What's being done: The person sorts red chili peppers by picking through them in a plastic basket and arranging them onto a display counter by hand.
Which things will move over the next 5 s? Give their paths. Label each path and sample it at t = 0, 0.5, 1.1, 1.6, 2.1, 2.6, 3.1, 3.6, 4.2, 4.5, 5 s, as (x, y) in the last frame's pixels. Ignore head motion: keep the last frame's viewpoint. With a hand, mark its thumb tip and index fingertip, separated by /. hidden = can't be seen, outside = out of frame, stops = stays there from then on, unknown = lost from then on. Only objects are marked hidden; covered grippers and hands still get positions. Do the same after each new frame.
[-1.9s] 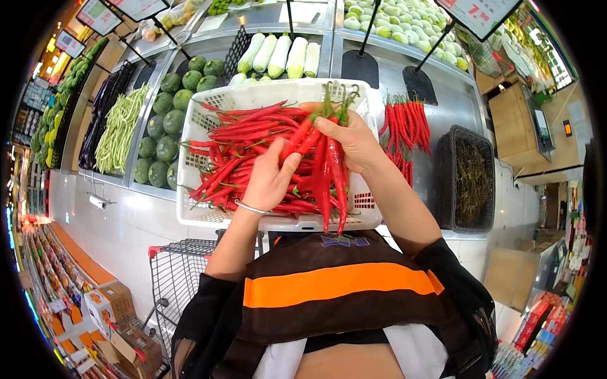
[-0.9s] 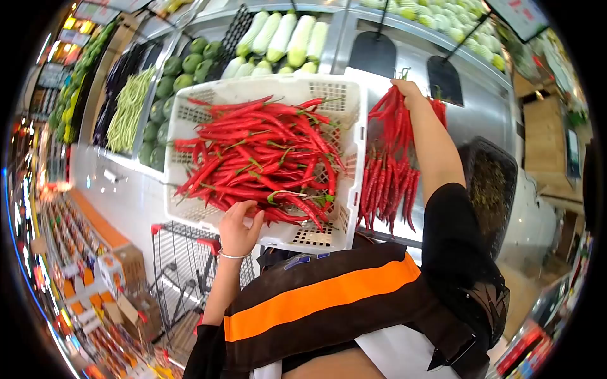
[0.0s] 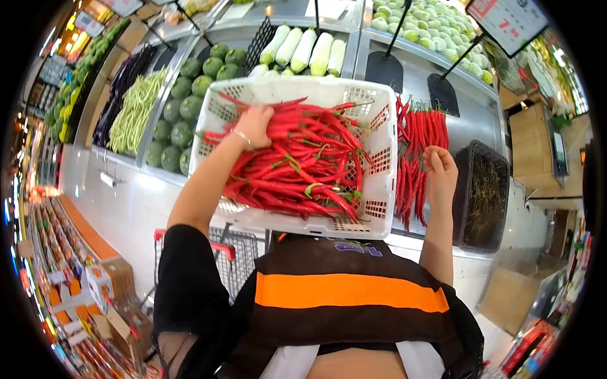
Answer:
bunch of red chili peppers: (270, 121) (283, 106) (270, 122) (289, 143) (296, 157) (279, 149) (288, 156) (285, 162) (291, 168) (301, 171) (331, 147)
left hand: (269, 135)/(272, 112) (269, 153)/(281, 128) (277, 145)/(282, 139) (296, 139)/(304, 138) (301, 153)/(315, 157) (276, 141)/(289, 138) (293, 140)/(305, 141) (302, 152)/(305, 144) (284, 137)/(294, 139) (289, 140)/(296, 142) (296, 163)/(294, 139)
right hand: (435, 152)/(430, 147) (343, 163)/(340, 147) (328, 151)/(317, 146) (342, 139)/(335, 139) (316, 209)/(308, 204) (340, 161)/(343, 149) (323, 179)/(306, 161) (342, 144)/(340, 142) (334, 150)/(328, 147) (321, 166)/(315, 143) (444, 111)/(432, 114)

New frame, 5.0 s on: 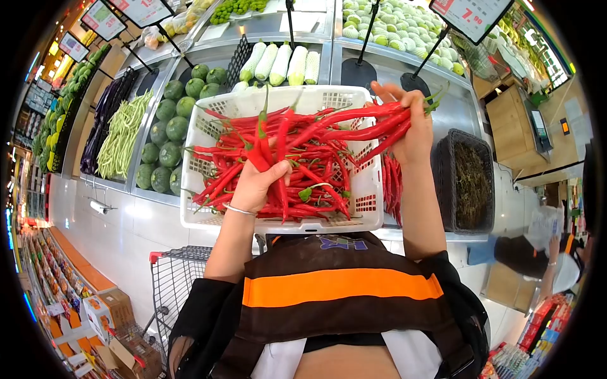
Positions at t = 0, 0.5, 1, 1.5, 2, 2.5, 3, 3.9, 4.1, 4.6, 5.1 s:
bunch of red chili peppers: (318, 142) (325, 154) (332, 157) (337, 160) (341, 164) (415, 128) (394, 129) (405, 127) hidden hidden hidden
bunch of red chili peppers: hidden hidden hidden hidden hidden hidden hidden (284, 140) (289, 142) (331, 146) (365, 164)
left hand: (286, 161)/(282, 141) (316, 168)/(315, 154) (315, 156)/(307, 144) (292, 147)/(293, 135) (317, 151)/(309, 130) (308, 198)/(302, 185) (297, 191)/(292, 184) (273, 146)/(278, 135) (271, 150)/(279, 139) (329, 158)/(330, 151) (333, 144)/(324, 140)
right hand: (414, 95)/(404, 99) (345, 112)/(343, 117) (343, 121)/(340, 119) (347, 129)/(341, 124) (328, 143)/(326, 143) (413, 96)/(410, 101) (388, 100)/(396, 103) (407, 158)/(403, 157) (390, 169)/(387, 166) (341, 152)/(334, 129) (397, 130)/(383, 136)

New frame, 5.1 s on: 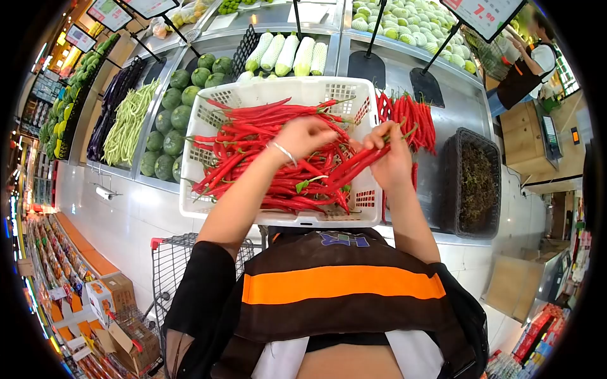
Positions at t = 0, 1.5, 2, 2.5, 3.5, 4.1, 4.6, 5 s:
bunch of red chili peppers: (362, 159) (389, 157) (341, 141) (396, 152) (459, 74) (395, 95) (409, 113) hidden
left hand: (332, 137)/(323, 133) (275, 72)/(279, 84) (208, 68)/(220, 73) (291, 91)/(302, 96) (287, 173)/(285, 162) (286, 182)/(283, 176) (355, 211)/(359, 199) (414, 216)/(403, 187)
right hand: (397, 125)/(382, 130) (369, 105)/(364, 102) (336, 137)/(334, 105) (372, 102)/(366, 96) (460, 66)/(454, 66) (381, 79)/(391, 88) (414, 185)/(420, 192) (410, 180)/(409, 185)

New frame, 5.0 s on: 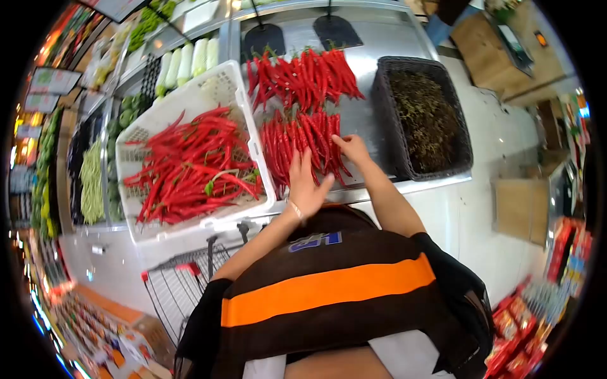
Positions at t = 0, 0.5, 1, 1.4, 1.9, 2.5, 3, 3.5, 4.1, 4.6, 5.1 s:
white plastic basket: (194, 156) (194, 156) (194, 156) (194, 156) (194, 156) (194, 156) (194, 156) (194, 156) (189, 168) (171, 156) (184, 151)
pile of red chili peppers: (302, 144) (308, 142) (307, 141) (308, 142) (307, 142) (339, 142) (362, 137) (345, 141) (333, 144) stops
left hand: (330, 179)/(306, 151) (295, 141)/(258, 146) (287, 141)/(256, 149) (281, 133)/(257, 148) (288, 130)/(266, 141) (332, 133)/(315, 134) (356, 131)/(323, 131) (269, 196)/(274, 171) (124, 196)/(125, 197) (101, 193)/(104, 192) (115, 165)/(106, 147)
right hand: (333, 137)/(340, 142) (338, 133)/(338, 142) (337, 132)/(338, 141) (338, 136)/(338, 142) (329, 135)/(332, 143) (349, 133)/(351, 131) (372, 133)/(384, 123) (367, 145)/(373, 119) (253, 153)/(252, 139) (234, 137)/(233, 126) (232, 137)/(238, 118)

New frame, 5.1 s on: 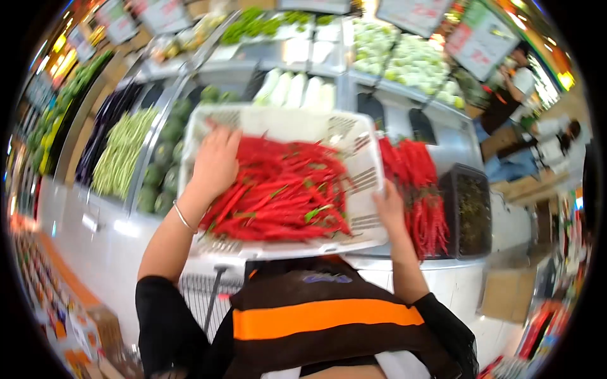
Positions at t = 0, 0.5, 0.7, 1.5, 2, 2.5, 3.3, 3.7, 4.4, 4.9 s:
bunch of red chili peppers: hidden (329, 195) (320, 194) (342, 181) (346, 192) (328, 188) (276, 197) (339, 172) (319, 177) (352, 181)
handful of long red chili peppers: hidden hidden hidden (253, 154) (259, 141) (234, 124) (257, 145) (246, 145) (283, 160) (273, 157)
left hand: (235, 159)/(239, 131) (257, 160)/(259, 144) (257, 156)/(257, 147) (262, 167)/(263, 139) (260, 165)/(258, 138) (246, 144)/(243, 115) (254, 134)/(265, 134) (246, 135)/(251, 130) (306, 191)/(302, 144) (284, 166)/(289, 155)
right hand: (375, 195)/(382, 181) (309, 203)/(314, 191) (303, 197)/(304, 191) (366, 147)/(362, 153) (382, 152)/(372, 155) (325, 176)/(321, 162) (279, 214)/(274, 205) (408, 182)/(392, 174) (320, 138)/(320, 137) (351, 140)/(354, 138)

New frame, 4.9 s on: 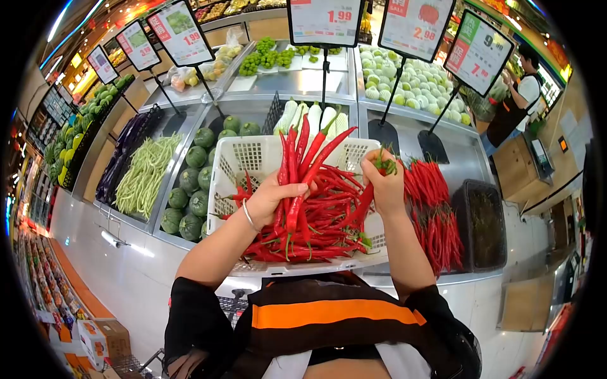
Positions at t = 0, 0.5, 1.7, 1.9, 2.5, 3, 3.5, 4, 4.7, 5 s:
bunch of red chili peppers: (365, 199) (335, 211) (379, 200) (350, 203) (347, 200) (360, 206) (346, 205) (381, 220) (405, 241) (399, 243)
handful of long red chili peppers: (296, 180) (294, 181) (258, 163) (246, 162) (281, 174) (303, 204) (309, 186) (352, 196) (316, 220) (310, 234)
left hand: (306, 187)/(310, 178) (302, 175)/(309, 173) (267, 170)/(269, 149) (257, 171)/(259, 151) (292, 170)/(297, 162) (312, 222)/(315, 213) (323, 165)/(326, 167) (360, 217)/(358, 189) (288, 204)/(296, 202) (278, 226)/(287, 220)
right hand: (362, 164)/(365, 162) (308, 230)/(295, 221) (401, 157)/(401, 158) (340, 180)/(338, 172) (342, 172)/(341, 166) (356, 165)/(343, 155) (338, 211)/(337, 201) (374, 185)/(368, 167) (403, 212)/(401, 215) (398, 219)/(406, 215)

